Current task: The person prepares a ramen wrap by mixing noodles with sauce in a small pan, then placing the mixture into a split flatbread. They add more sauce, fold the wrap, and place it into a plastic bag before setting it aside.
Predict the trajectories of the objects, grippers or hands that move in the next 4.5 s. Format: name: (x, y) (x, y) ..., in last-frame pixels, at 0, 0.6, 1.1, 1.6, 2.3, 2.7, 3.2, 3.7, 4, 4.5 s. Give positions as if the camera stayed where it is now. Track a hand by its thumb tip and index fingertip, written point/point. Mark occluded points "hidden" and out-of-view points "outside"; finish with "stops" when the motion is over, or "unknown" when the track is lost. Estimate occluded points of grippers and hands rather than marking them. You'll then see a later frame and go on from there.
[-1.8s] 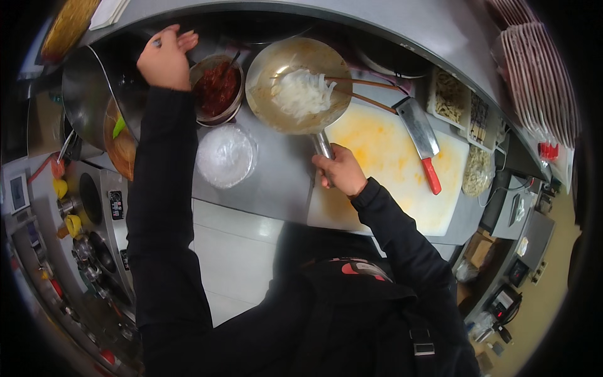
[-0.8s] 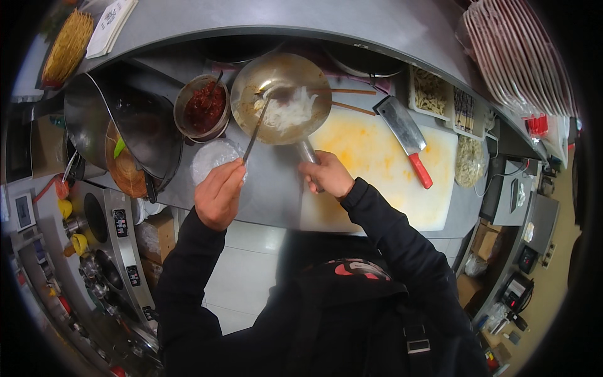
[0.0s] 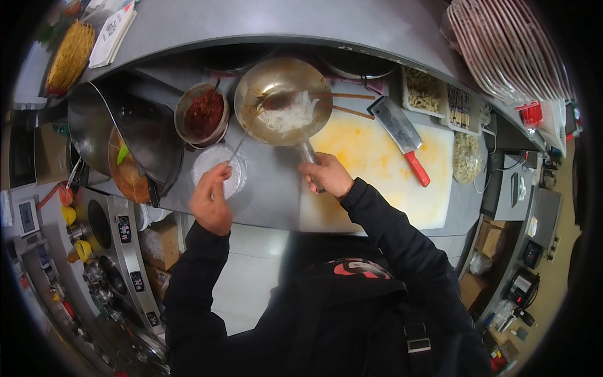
small steel pan with noodles: (283, 103) (280, 100) (326, 139) (350, 153) (354, 156) (353, 151) (349, 144) stops
pair of wooden chopsticks: (343, 103) (341, 100) (386, 143) (414, 159) (415, 162) (415, 159) (412, 154) (409, 156) stops
thin-handled metal sauce ladle: (247, 132) (194, 95) hidden hidden hidden hidden hidden hidden hidden hidden
round steel ladle: hidden hidden hidden hidden hidden hidden (295, 53) (297, 58) (342, 124) (324, 108)
left hand: (217, 176)/(221, 165) (170, 115)/(177, 108) (188, 62)/(191, 63) (289, 98)/(284, 84) (317, 30)/(319, 33) (332, 45)/(332, 42) (317, 47)/(317, 49) (296, 69)/(298, 62) (299, 149)/(303, 138) (270, 132)/(275, 124)
right hand: (301, 167)/(307, 171) (298, 164)/(304, 168) (344, 209)/(346, 208) (365, 219)/(365, 217) (368, 224)/(370, 223) (366, 217)/(364, 215) (359, 209)/(362, 209) (357, 209)/(358, 209) stops

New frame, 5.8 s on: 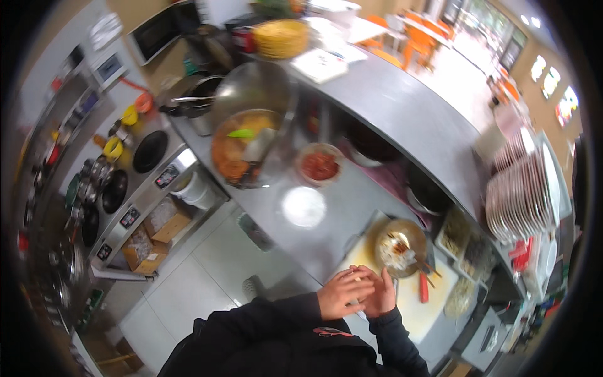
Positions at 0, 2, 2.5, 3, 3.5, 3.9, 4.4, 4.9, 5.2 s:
round electric griddle lid: hidden (185, 93) (185, 93) (185, 93) (187, 96) (178, 71) (179, 67) (178, 70) (184, 89)
round toasted flatbread: hidden hidden hidden hidden hidden (166, 77) (183, 83) (158, 82) (131, 80)
left hand: (360, 301)/(371, 285) (225, 78)/(226, 78) (207, 81)/(210, 80) (159, 138)/(161, 139) (159, 147)/(160, 149) (168, 125)/(169, 125) (201, 103)/(198, 92) (172, 101)/(177, 98) (138, 103)/(143, 100)
right hand: (386, 269)/(362, 269) (182, 142)/(182, 145) (176, 139)/(175, 144) (159, 124)/(163, 119) (174, 124)/(177, 123) (172, 66)/(175, 63) (172, 60)/(175, 56) (170, 64)/(173, 60) (169, 105)/(171, 106)

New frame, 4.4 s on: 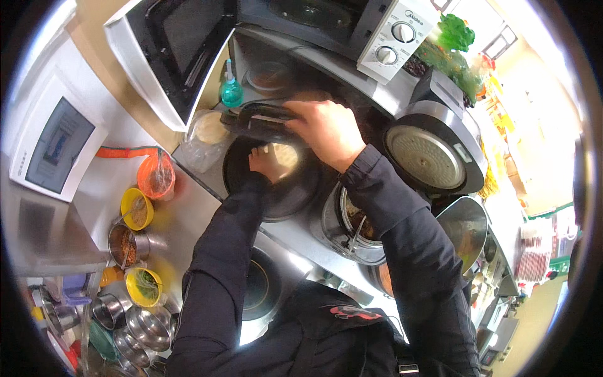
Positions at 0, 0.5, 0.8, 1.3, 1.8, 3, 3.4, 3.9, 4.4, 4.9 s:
small steel pan with noodles: (475, 288) (475, 288) (475, 288) (475, 288) (475, 288) (475, 288) (474, 288) (487, 305) (485, 314) (473, 306)
pair of wooden chopsticks: hidden hidden hidden hidden hidden (476, 290) (474, 289) (487, 308) (487, 322) (478, 316)
red-handled cleaver: hidden hidden hidden hidden hidden (488, 292) (488, 292) (488, 292) (485, 289) (478, 283)
round electric griddle lid: (269, 119) (267, 126) (275, 160) (274, 168) (274, 168) hidden hidden hidden hidden hidden
round toasted flatbread: (282, 156) (270, 196) (228, 252) (301, 261) (424, 309) (457, 309) stops
left hand: (284, 168)/(269, 143) (264, 195)/(263, 182) (214, 243)/(213, 224) (263, 262)/(274, 248) (345, 289)/(344, 285) (429, 318)/(426, 319) (444, 321)/(442, 322) (446, 324)/(445, 321) (465, 301)/(463, 296) (456, 289)/(458, 282)
right hand: (292, 125)/(291, 108) (287, 135)/(286, 121) (276, 216)/(278, 215) (303, 248)/(292, 241) (398, 304)/(393, 289) (445, 323)/(445, 321) (456, 310)/(451, 308) (465, 330)/(463, 330) (466, 338)/(465, 338) (459, 329)/(455, 331)

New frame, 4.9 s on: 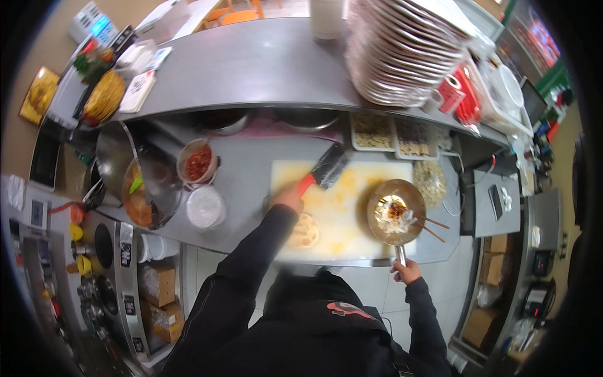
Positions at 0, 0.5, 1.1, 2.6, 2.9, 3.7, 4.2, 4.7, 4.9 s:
white printed paper food bag: (138, 91) (138, 91) (152, 89) (154, 90) (156, 89) (272, 241) (301, 258) (300, 270) (297, 267)
left hand: (299, 198)/(298, 185) (213, 157)/(210, 149) (147, 92)/(139, 94) (149, 90)/(141, 90) (149, 89)/(143, 90) (261, 243)/(255, 236) (296, 255)/(305, 250) (297, 262)/(308, 259) (293, 262)/(303, 259)
right hand: (395, 261)/(394, 265) (373, 257)/(376, 250) (329, 282)/(334, 275) (295, 273)/(300, 268) (293, 272)/(299, 267) (284, 237)/(282, 236) (318, 248)/(319, 243) (320, 254)/(317, 251) (324, 253)/(320, 253)

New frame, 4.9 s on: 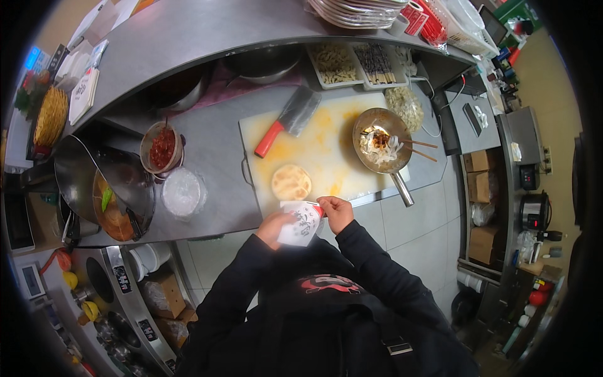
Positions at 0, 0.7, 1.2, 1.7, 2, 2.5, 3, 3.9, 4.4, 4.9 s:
red-handled cleaver: (293, 117) (293, 117) (293, 117) (293, 117) (292, 117) (255, 169) (265, 203) (274, 194) (281, 193) (290, 196)
white printed paper food bag: (300, 223) (300, 221) (297, 225) (301, 202) (303, 194) (304, 183) (303, 178) (303, 176) (305, 173) (305, 172)
left hand: (295, 219)/(303, 213) (296, 216)/(306, 210) (294, 217)/(302, 211) (300, 196)/(308, 187) (268, 154)/(259, 143) (245, 209)/(242, 200) (266, 242)/(261, 231) (272, 234)/(263, 219) (281, 237)/(270, 220) (292, 239)/(281, 224)
right hand: (321, 201)/(317, 202) (321, 204)/(315, 199) (312, 204)/(299, 204) (309, 218)/(309, 189) (316, 204)/(312, 183) (312, 202)/(303, 175) (314, 193)/(298, 170) (305, 190)/(295, 170) stops

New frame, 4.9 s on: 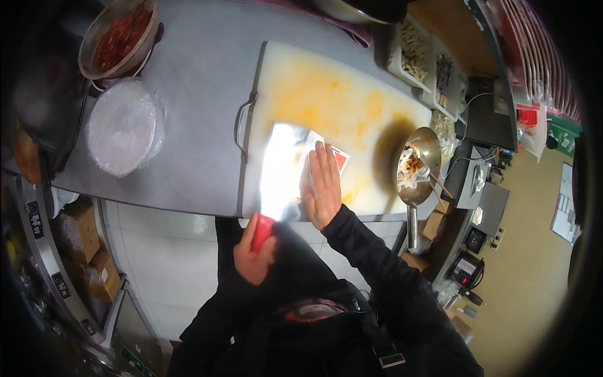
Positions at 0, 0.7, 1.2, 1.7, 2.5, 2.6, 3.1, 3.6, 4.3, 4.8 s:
red-handled cleaver: (283, 180) (282, 207) (279, 213) (270, 123) (283, 74) stops
round toasted flatbread: (306, 170) (301, 170) (302, 170) (338, 169) (336, 163) (336, 163) (336, 163) (317, 159) (351, 188) (384, 248)
white printed paper food bag: (325, 161) (330, 169) (330, 170) (365, 177) (351, 175) (346, 198) (346, 218) (329, 207) (361, 204) (384, 267)
left hand: (270, 242)/(256, 213) (262, 261)/(249, 231) (265, 256)/(253, 227) (234, 182)/(227, 146) (345, 192)/(340, 183) (340, 207)/(342, 197) (333, 211)/(342, 207) (316, 160)/(307, 148) (356, 207)/(359, 179) (391, 278)/(428, 254)
right hand: (307, 186)/(314, 153) (312, 193)/(322, 163) (302, 194)/(319, 159) (321, 187)/(345, 155) (347, 203)/(359, 192) (363, 201)/(361, 188) (371, 197)/(357, 183) (357, 183)/(347, 188) (391, 205)/(370, 183) (407, 244)/(374, 221)

